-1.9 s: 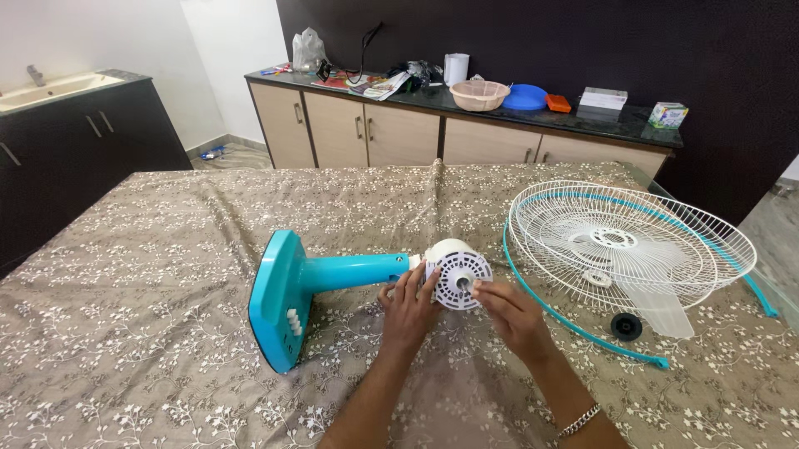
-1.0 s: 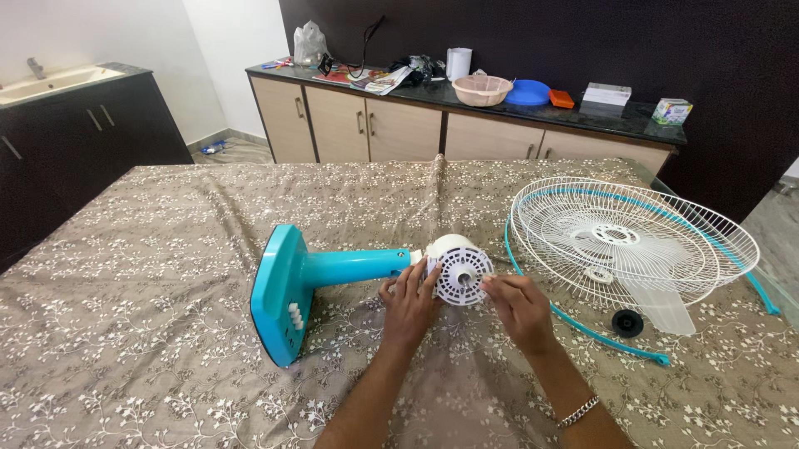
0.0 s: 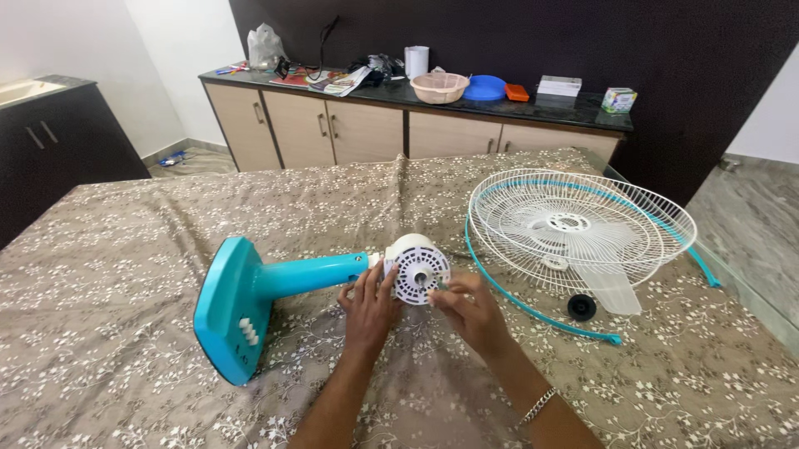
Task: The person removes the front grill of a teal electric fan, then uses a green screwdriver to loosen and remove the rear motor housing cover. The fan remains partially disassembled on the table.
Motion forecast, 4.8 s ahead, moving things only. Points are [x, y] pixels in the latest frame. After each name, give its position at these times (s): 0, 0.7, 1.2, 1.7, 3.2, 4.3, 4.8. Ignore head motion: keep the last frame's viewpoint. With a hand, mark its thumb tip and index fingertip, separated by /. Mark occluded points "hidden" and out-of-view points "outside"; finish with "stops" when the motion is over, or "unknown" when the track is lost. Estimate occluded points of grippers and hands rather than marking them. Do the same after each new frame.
green screwdriver: [439, 287] [434, 284] [435, 280] [443, 284] [425, 280] [420, 289] [448, 270]
left hand: [402, 304]/[393, 269] [404, 302]/[392, 268] [402, 303]/[392, 268] [402, 303]/[392, 268] [394, 300]/[377, 266] [392, 303]/[374, 273] [390, 301]/[372, 274]
right hand: [430, 300]/[435, 291] [440, 305]/[434, 293] [445, 303]/[438, 291] [442, 307]/[444, 297] [426, 307]/[423, 294] [427, 316]/[420, 306] [438, 270]/[438, 267]

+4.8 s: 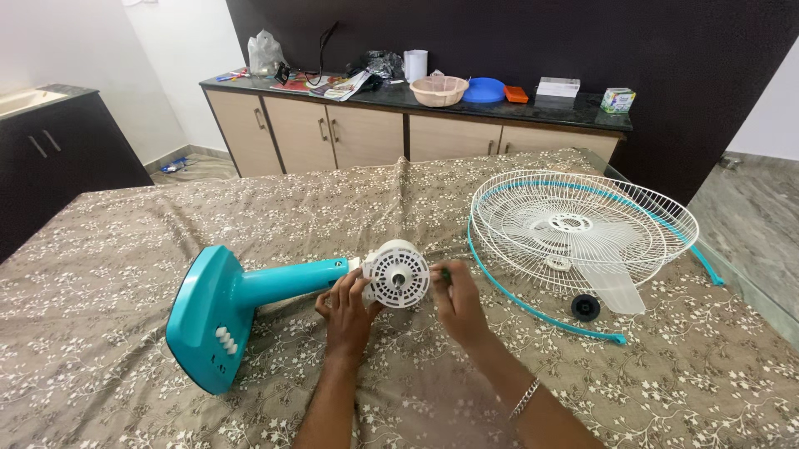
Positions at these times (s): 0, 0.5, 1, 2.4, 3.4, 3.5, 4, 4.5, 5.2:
green screwdriver: [441, 274] [419, 274] [415, 277] [418, 286] [444, 278] [436, 287] [443, 294] [438, 302] [419, 292]
right hand: [431, 274]/[431, 271] [410, 285]/[417, 275] [418, 285]/[420, 270] [419, 286]/[424, 278] [436, 284]/[436, 278] [425, 293]/[427, 285] [436, 297]/[440, 287] [428, 305]/[434, 298] [416, 303]/[415, 293]

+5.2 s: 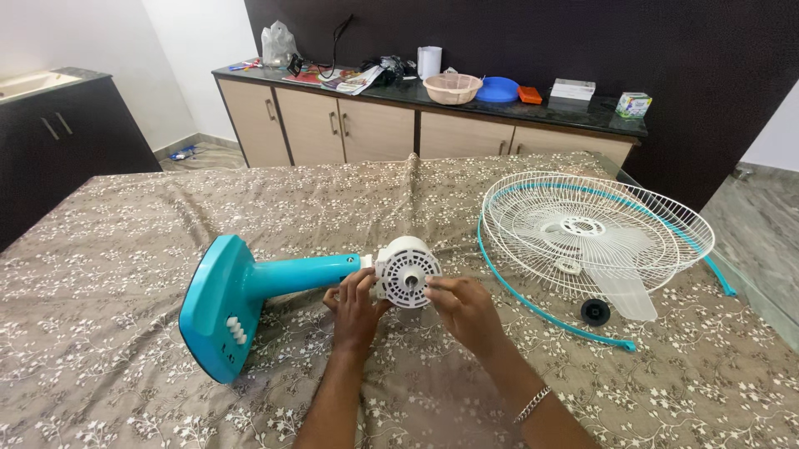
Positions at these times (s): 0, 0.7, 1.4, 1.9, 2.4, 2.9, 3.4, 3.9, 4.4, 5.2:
green screwdriver: [432, 289] [426, 291] [429, 290] [424, 288] [461, 274] [435, 284] [432, 290] [488, 269] [507, 291] [485, 269]
right hand: [428, 300]/[429, 290] [421, 315]/[422, 302] [428, 303]/[424, 300] [430, 304]/[425, 299] [450, 279]/[452, 271] [429, 291]/[428, 281] [435, 286]/[431, 276] [481, 276]/[485, 276] [503, 299]/[514, 311] [481, 274]/[476, 280]

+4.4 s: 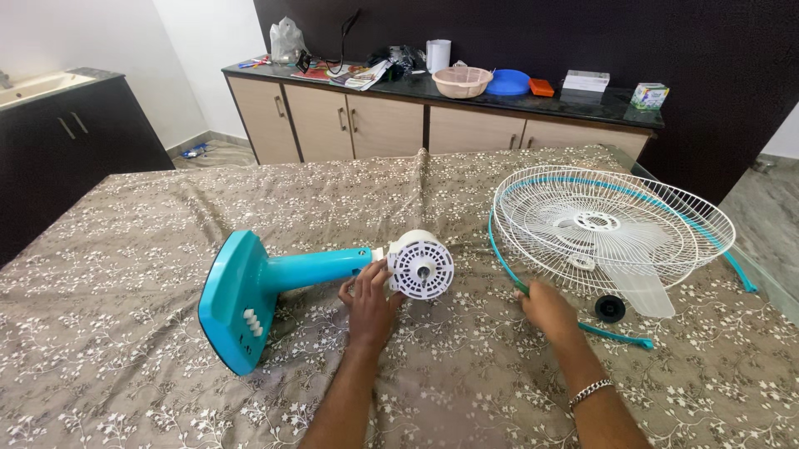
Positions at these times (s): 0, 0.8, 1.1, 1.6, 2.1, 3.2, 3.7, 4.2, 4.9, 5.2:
green screwdriver: [519, 286] [497, 264] [453, 279] [448, 285] [437, 283] [415, 292] [420, 287] [431, 285] stops
left hand: [406, 296]/[389, 273] [408, 294]/[389, 261] [408, 291]/[392, 259] [407, 292]/[393, 258] [407, 292]/[392, 258] [390, 290]/[391, 260] [404, 291]/[393, 261] stops
right hand: [515, 294]/[526, 306] [493, 268]/[488, 274] [451, 282]/[447, 287] [439, 293]/[445, 280] [428, 292]/[439, 277] [414, 312]/[403, 301] [421, 303]/[413, 290] [426, 294]/[419, 285] [419, 294]/[416, 282] [422, 297]/[415, 278]

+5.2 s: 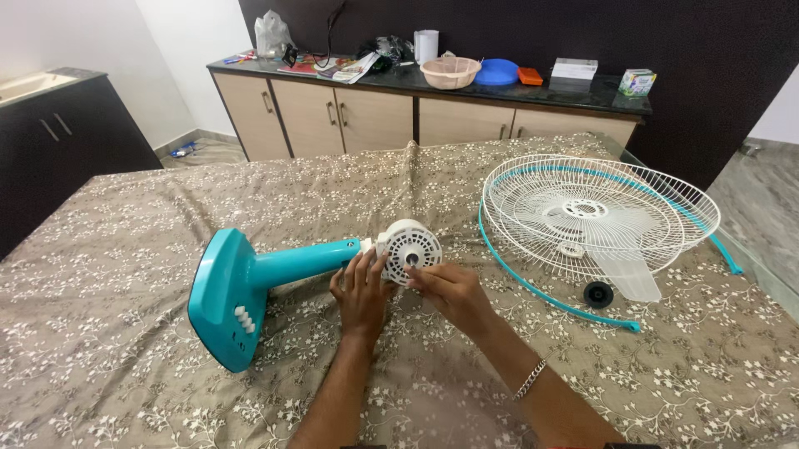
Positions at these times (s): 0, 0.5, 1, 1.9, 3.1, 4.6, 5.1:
right hand: [412, 289]/[404, 270] [414, 293]/[408, 282] [413, 299]/[410, 286] [417, 296]/[414, 288] [409, 295]/[409, 284] [415, 285]/[411, 275] [412, 295]/[410, 282]

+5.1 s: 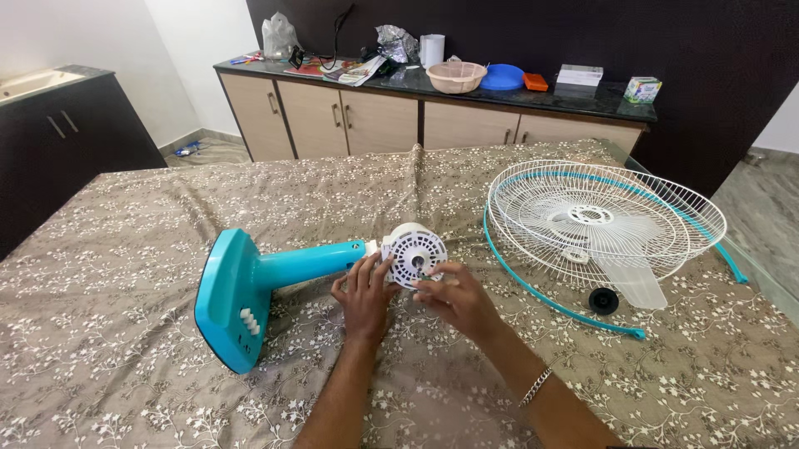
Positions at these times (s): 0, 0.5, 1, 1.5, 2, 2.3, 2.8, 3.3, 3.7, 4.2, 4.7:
right hand: [420, 298]/[417, 285] [425, 297]/[417, 285] [415, 300]/[411, 289] [411, 306]/[402, 303] [426, 299]/[417, 288] [413, 301]/[411, 292] [415, 297]/[412, 288] [423, 295]/[415, 283] [425, 293]/[420, 283] [418, 297]/[412, 289] [417, 303]/[413, 286]

